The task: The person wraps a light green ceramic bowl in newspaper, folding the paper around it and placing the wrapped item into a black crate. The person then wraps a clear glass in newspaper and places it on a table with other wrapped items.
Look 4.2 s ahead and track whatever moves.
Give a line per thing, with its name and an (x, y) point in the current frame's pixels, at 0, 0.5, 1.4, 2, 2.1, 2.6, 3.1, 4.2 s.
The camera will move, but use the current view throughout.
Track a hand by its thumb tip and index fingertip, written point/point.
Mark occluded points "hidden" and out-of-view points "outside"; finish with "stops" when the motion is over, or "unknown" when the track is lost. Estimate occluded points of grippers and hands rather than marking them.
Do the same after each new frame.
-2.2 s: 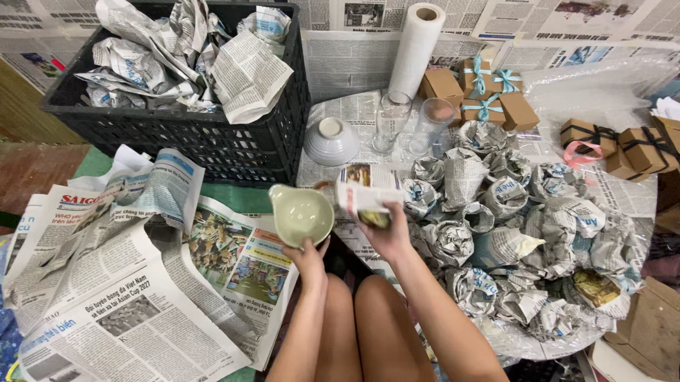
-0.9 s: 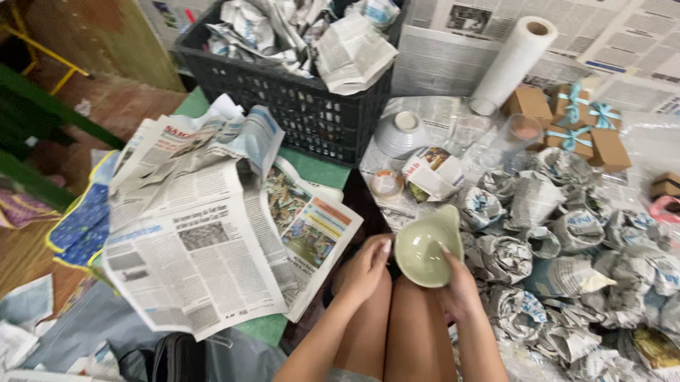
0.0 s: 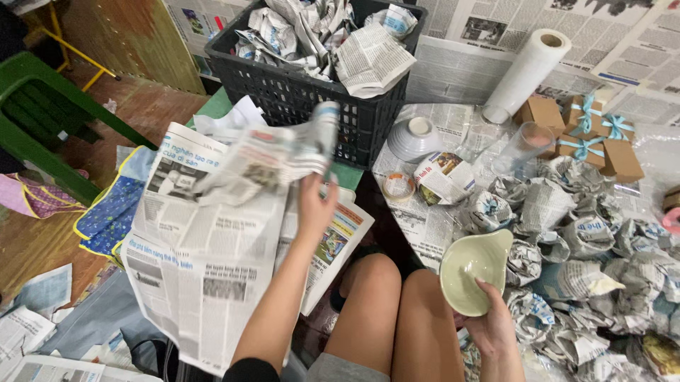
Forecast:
light green ceramic bowl with spout: (474, 274) (544, 314) (468, 380) outside outside (462, 319) (539, 348) (446, 365)
torn newspaper piece with red SAIGON masthead and blue panel: (276, 157) (406, 249) (399, 258) (397, 302) (398, 308) (378, 297) (416, 335) outside
large newspaper sheet with two black-and-white photos: (234, 218) (289, 238) (264, 280) (250, 312) (250, 325) (243, 322) (239, 345) (228, 367)
newspaper sheet with Asian Cup and blue headlines: (197, 286) (206, 322) outside stops
left hand: (335, 184)/(328, 178) (424, 354)/(425, 343) (397, 292)/(383, 281) outside outside (386, 302)/(383, 282) (404, 291)/(402, 286) outside
right hand: (480, 280)/(460, 277) (545, 320)/(536, 299) (483, 361)/(465, 345) outside/(530, 345) (543, 378)/(505, 338) (470, 319)/(454, 305) (547, 350)/(525, 323) (451, 338)/(440, 331)

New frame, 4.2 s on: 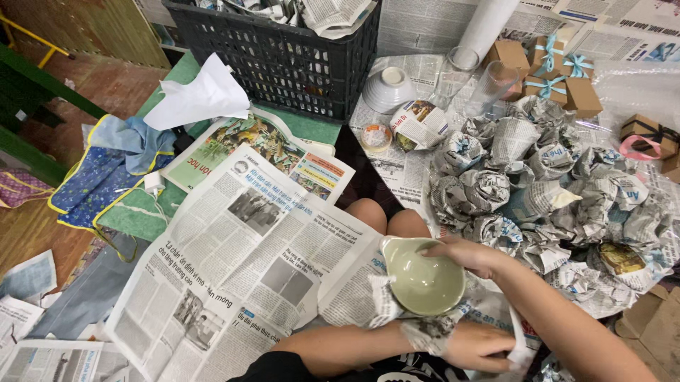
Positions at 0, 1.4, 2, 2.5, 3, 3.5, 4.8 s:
light green ceramic bowl with spout: (425, 278) (399, 226) (395, 229) (391, 226) hidden hidden hidden
torn newspaper piece with red SAIGON masthead and blue panel: (452, 324) (414, 296) (452, 326) (430, 324) (392, 247) (383, 209) (418, 243)
large newspaper sheet with two black-and-white photos: (228, 276) (287, 259) stops
left hand: (509, 369)/(504, 356) (419, 310)/(428, 289) (394, 274)/(399, 264) (406, 266)/(404, 258) (407, 267)/(407, 254) (404, 277)/(401, 256) (405, 267)/(406, 251)
right hand: (427, 253)/(418, 253) (414, 218)/(413, 210) (456, 277)/(440, 233) (495, 340)/(476, 303) (494, 263)/(489, 252) (439, 213)/(445, 194) (446, 244)/(439, 244)

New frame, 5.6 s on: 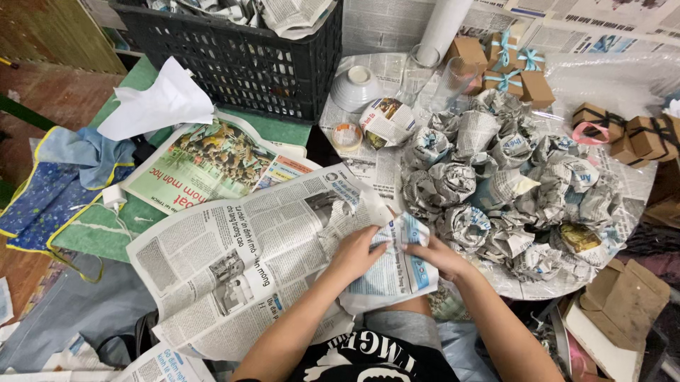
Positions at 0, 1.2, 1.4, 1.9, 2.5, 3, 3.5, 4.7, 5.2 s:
torn newspaper piece with red SAIGON masthead and blue panel: (391, 263) (381, 279) (380, 281) (380, 277) (384, 262) (373, 243) (380, 236) (375, 242) (370, 252)
large newspaper sheet with two black-and-white photos: (246, 265) (246, 265) (251, 271) (250, 280) (221, 280) (193, 233) (199, 240) stops
left hand: (391, 246)/(381, 228) (377, 235)/(368, 225) (384, 209)/(385, 197) (359, 202)/(353, 200) (283, 221)/(289, 208) (261, 133)/(245, 121) (356, 261)/(350, 254) (363, 214)/(349, 200) (382, 231)/(368, 217)
right hand: (406, 247)/(404, 238) (383, 222)/(394, 216) (385, 221)/(392, 215) (395, 216)/(402, 218) (414, 214)/(420, 217) (412, 197)/(417, 201) (413, 195)/(418, 200) (392, 220)/(396, 217) (378, 214)/(383, 205)

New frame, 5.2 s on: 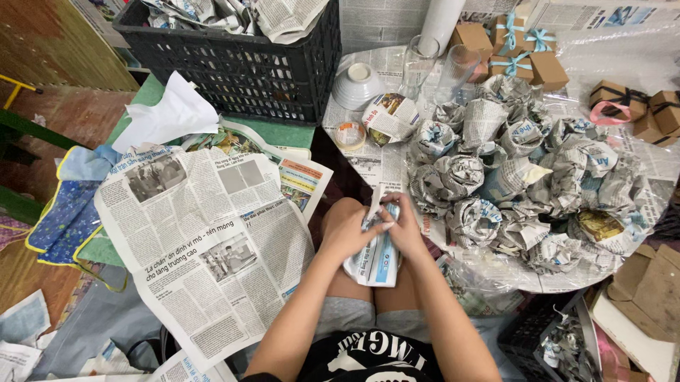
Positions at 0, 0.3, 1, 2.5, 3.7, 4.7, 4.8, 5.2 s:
torn newspaper piece with red SAIGON masthead and blue panel: (375, 249) (376, 239) (372, 234) (366, 232) (358, 240) (365, 248) (365, 251) (373, 253)
left hand: (385, 228)/(371, 214) (372, 214)/(363, 208) (371, 225)/(358, 205) (349, 201)/(342, 203) (336, 201)/(320, 179) (362, 203)/(368, 204) (363, 199)/(370, 207) (374, 195)/(349, 183)
right hand: (381, 210)/(386, 201) (404, 218)/(403, 209) (404, 235)/(403, 226) (397, 235)/(415, 209) (380, 215)/(374, 210) (384, 226)/(385, 224) (384, 228)/(384, 225) (389, 229)/(391, 230)

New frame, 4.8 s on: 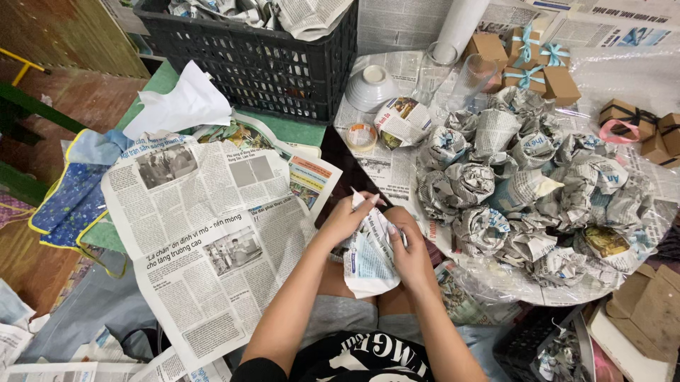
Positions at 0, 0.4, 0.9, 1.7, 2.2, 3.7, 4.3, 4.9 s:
torn newspaper piece with red SAIGON masthead and blue panel: (372, 253) (380, 255) (376, 253) (399, 234) (401, 226) (387, 225) stops
left hand: (374, 201)/(380, 209) (386, 197)/(360, 184) (381, 204)/(380, 210) (335, 195)/(328, 175) (397, 235)/(384, 211) (374, 230)/(381, 218) (378, 220)/(374, 199) (376, 219)/(391, 201)
right hand: (392, 231)/(392, 228) (397, 233)/(398, 233) (398, 229)/(399, 231) (417, 222)/(413, 215) (416, 222)/(416, 215) (396, 225)/(408, 208) stops

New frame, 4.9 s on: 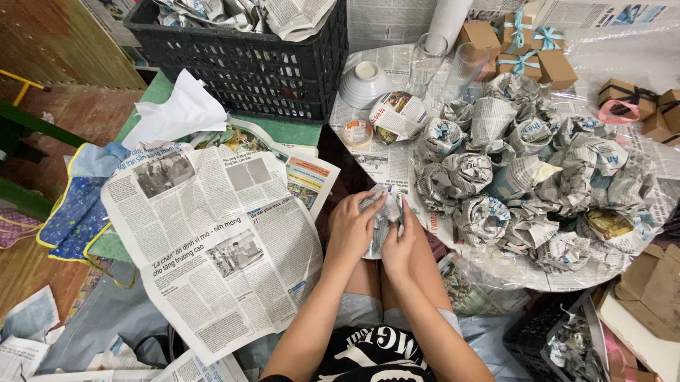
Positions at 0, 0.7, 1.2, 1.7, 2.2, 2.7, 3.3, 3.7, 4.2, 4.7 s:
torn newspaper piece with red SAIGON masthead and blue panel: (384, 218) (383, 218) (383, 214) (382, 216) (379, 217) (371, 222) (379, 220) (375, 194) (378, 198) (385, 210)
left hand: (371, 214)/(385, 195) (382, 212)/(369, 207) (393, 224)/(371, 199) (380, 216)/(369, 198) (374, 216)/(359, 186) (367, 212)/(350, 185) (369, 212)/(368, 198) (364, 204)/(363, 198) (379, 220)/(368, 207) (371, 208)/(348, 179)
right hand: (395, 223)/(403, 201) (394, 222)/(402, 200) (395, 221)/(402, 200) (394, 219)/(402, 201) (388, 207)/(392, 193) (385, 211)/(391, 197) (378, 205)/(381, 183) (392, 218)/(394, 200) (398, 224)/(395, 218) (402, 224)/(399, 215)

